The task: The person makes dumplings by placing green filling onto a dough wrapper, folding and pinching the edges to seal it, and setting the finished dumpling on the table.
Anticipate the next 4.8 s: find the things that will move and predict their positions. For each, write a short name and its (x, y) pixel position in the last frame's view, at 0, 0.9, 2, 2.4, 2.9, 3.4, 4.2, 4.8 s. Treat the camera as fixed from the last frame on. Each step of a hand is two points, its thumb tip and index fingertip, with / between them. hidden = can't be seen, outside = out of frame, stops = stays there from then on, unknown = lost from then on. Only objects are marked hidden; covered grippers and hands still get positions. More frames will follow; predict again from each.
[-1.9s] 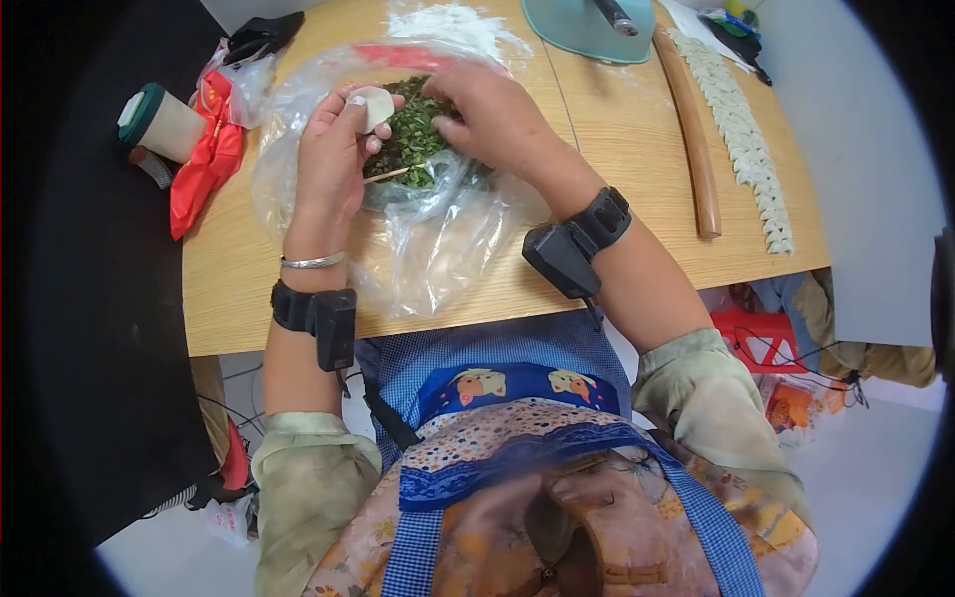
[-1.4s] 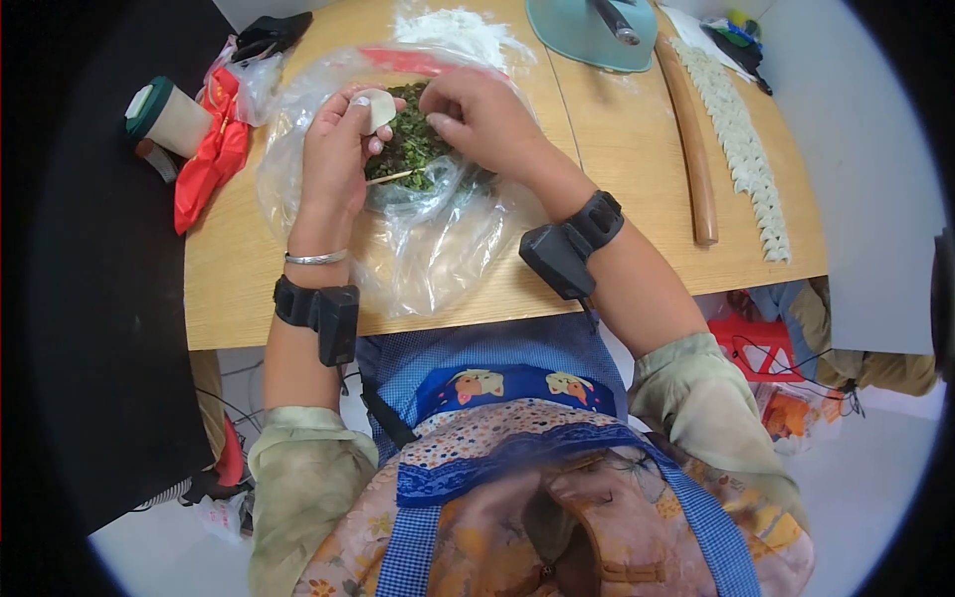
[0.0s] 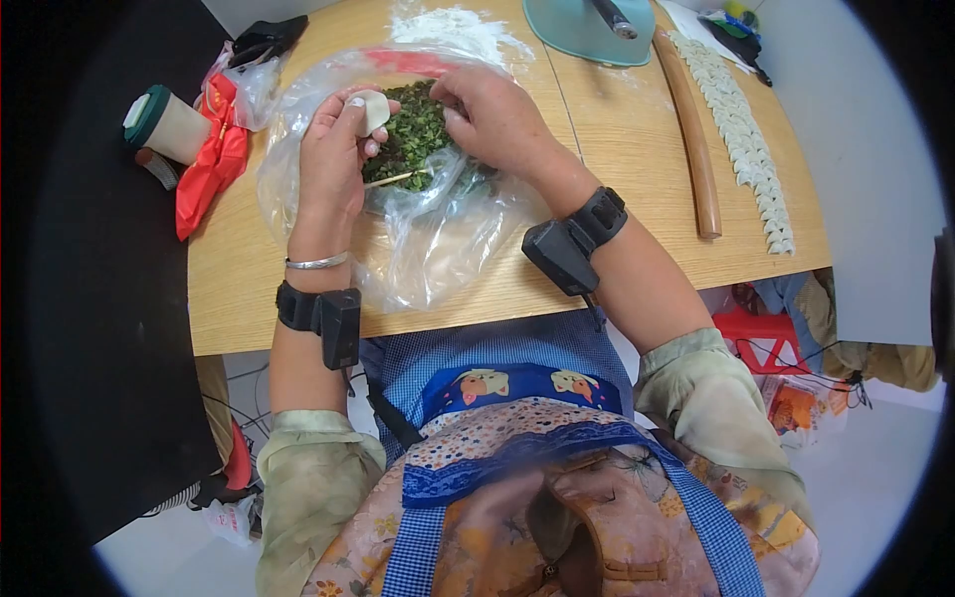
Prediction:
right hand: (445, 111)/(441, 96) (445, 101)/(439, 87) (444, 110)/(444, 101) (447, 114)/(443, 105) (440, 130)/(443, 113) (444, 100)/(441, 89) (452, 140)/(454, 114) (447, 113)/(443, 96)

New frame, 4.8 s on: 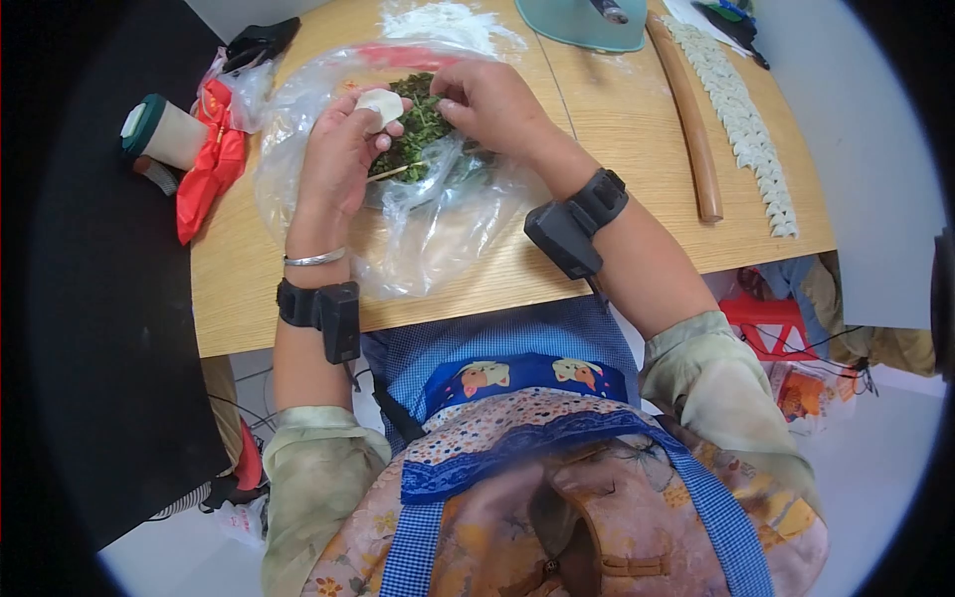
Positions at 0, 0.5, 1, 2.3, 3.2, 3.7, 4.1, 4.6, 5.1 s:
white dumpling wrapper: (382, 107) (406, 120) (404, 120) (394, 112) (395, 114) (391, 111) (400, 117) stops
left hand: (374, 110)/(389, 88) (402, 122)/(424, 99) (398, 113)/(414, 100) (387, 111)/(407, 91) (377, 99)/(399, 89) (379, 103)/(401, 92) (389, 101)/(413, 100) (413, 107)/(430, 102) (411, 114)/(424, 94)
right hand: (440, 106)/(435, 88) (420, 118)/(414, 102) (419, 110)/(413, 96) (417, 114)/(407, 107) (420, 110)/(408, 95) (412, 120)/(410, 108) (414, 110)/(415, 102) (420, 104)/(425, 94) (422, 102)/(423, 96)

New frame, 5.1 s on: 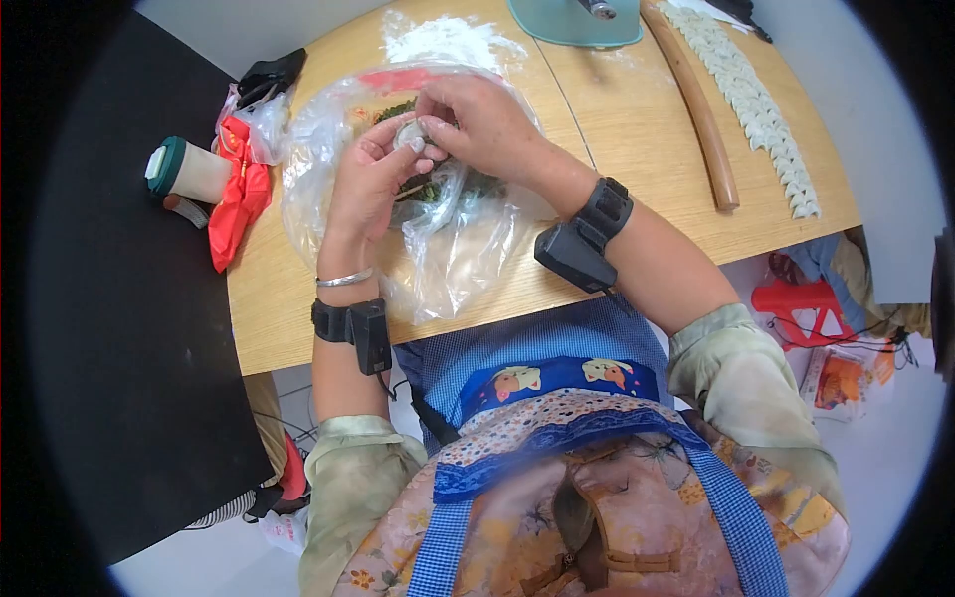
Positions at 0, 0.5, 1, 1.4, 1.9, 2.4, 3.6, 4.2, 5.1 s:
white dumpling wrapper: (410, 136) (411, 141) (405, 129) (400, 128) (395, 124) (394, 123) (402, 128) stops
left hand: (418, 137)/(429, 116) (418, 137)/(424, 110) (402, 125)/(408, 110) (397, 122)/(404, 108) (388, 118)/(396, 106) (389, 119)/(397, 107) (401, 124)/(409, 109) (405, 127)/(408, 112) (409, 126)/(412, 111)

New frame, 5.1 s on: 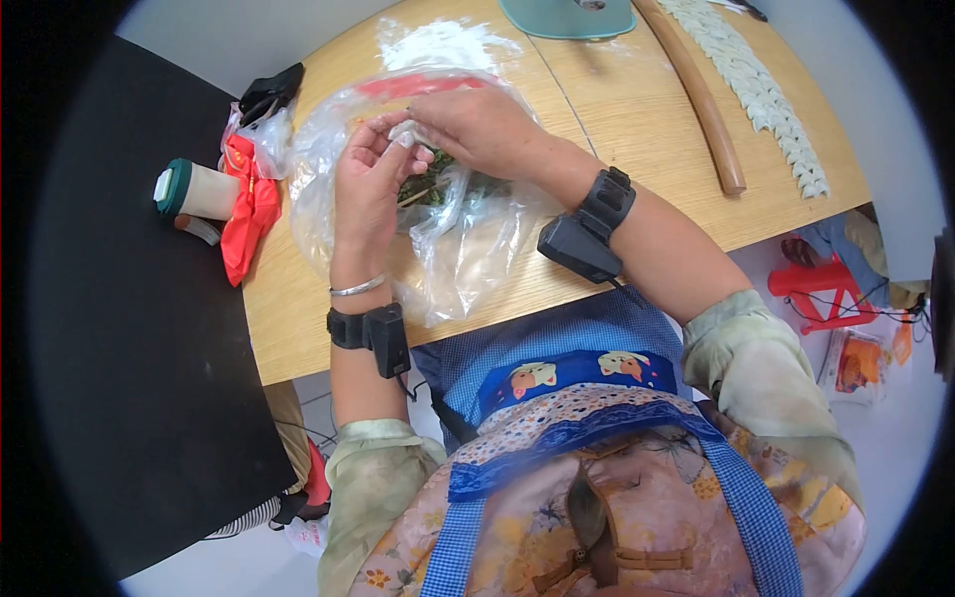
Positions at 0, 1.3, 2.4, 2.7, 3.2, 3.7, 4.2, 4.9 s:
white dumpling wrapper: (404, 133) (403, 125) (408, 129) (409, 126) (413, 130) (405, 136) (398, 146) (398, 162)
left hand: (407, 132)/(410, 117) (415, 136)/(420, 122) (421, 138)/(429, 124) (418, 137)/(425, 122) (424, 138)/(431, 128) (403, 133)/(420, 117) (393, 136)/(411, 124) (398, 141)/(409, 132)
right hand: (419, 132)/(423, 123) (418, 132)/(432, 123) (421, 134)/(434, 124) (418, 131)/(431, 122) (417, 139)/(435, 127) (418, 114)/(423, 113) (417, 125)/(409, 114) (412, 175)/(419, 147)

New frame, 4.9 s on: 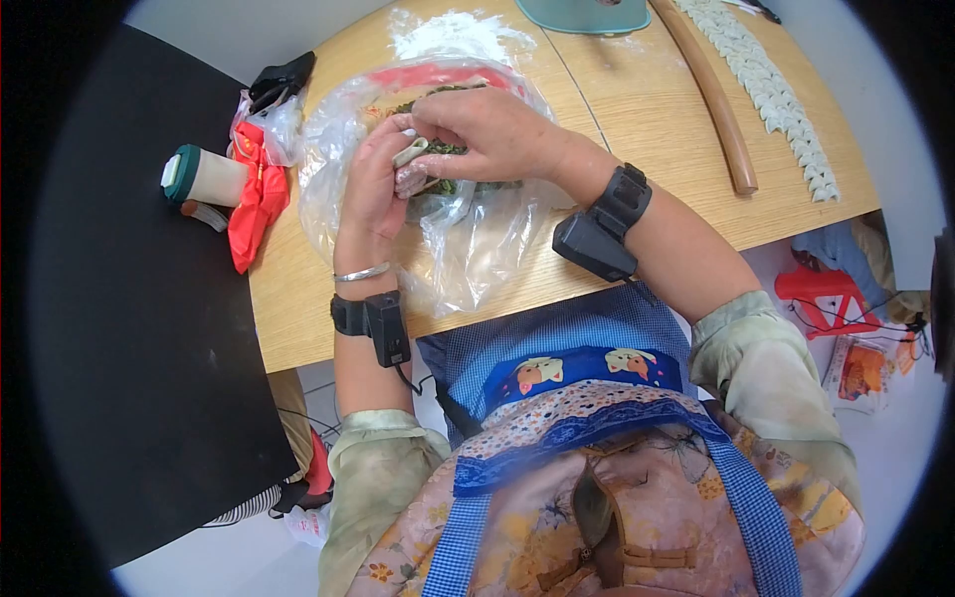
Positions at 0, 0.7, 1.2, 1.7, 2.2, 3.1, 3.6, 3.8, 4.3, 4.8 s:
white dumpling wrapper: (410, 151) (412, 124) (409, 127) (408, 120) (409, 123) (418, 123) (426, 123) (425, 126) (420, 124) (429, 129)
left hand: (411, 130)/(422, 121) (400, 111)/(415, 109) (397, 114)/(416, 114) (395, 120)/(405, 108) (400, 120)/(408, 110) (410, 120)/(420, 112) (412, 120)/(423, 111) (416, 119)/(426, 110) (420, 123)/(422, 109) (438, 131)/(443, 123)
right hand: (424, 164)/(432, 136) (427, 143)/(443, 126) (426, 130)/(435, 123) (428, 117)/(436, 114) (429, 121)/(436, 118) (427, 115)/(436, 115) (428, 105)/(433, 107) (427, 106)/(432, 110) (432, 92)/(441, 107) (432, 90)/(438, 100)

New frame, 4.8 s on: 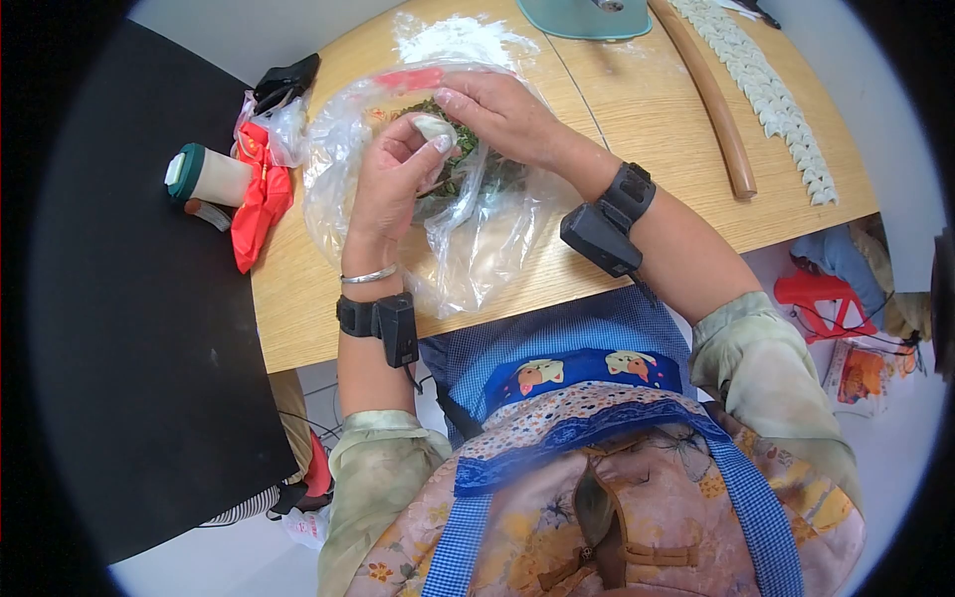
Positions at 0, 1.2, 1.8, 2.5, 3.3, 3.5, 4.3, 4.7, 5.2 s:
white dumpling wrapper: (434, 131) (441, 140) (432, 143) (439, 138) (439, 139) (426, 127) (425, 120) (418, 113) (419, 113)
left hand: (444, 134)/(448, 126) (429, 130)/(442, 119) (420, 128)/(434, 114) (424, 121)/(437, 117) (423, 124)/(432, 120) (413, 118)/(422, 113) (400, 114)/(427, 116) (391, 112)/(420, 109) (426, 123)/(425, 105)
right hand: (439, 93)/(444, 103) (434, 102)/(436, 114) (434, 113)/(437, 114) (437, 115)/(438, 117) (430, 112)/(439, 118) (431, 106)/(438, 115) stops

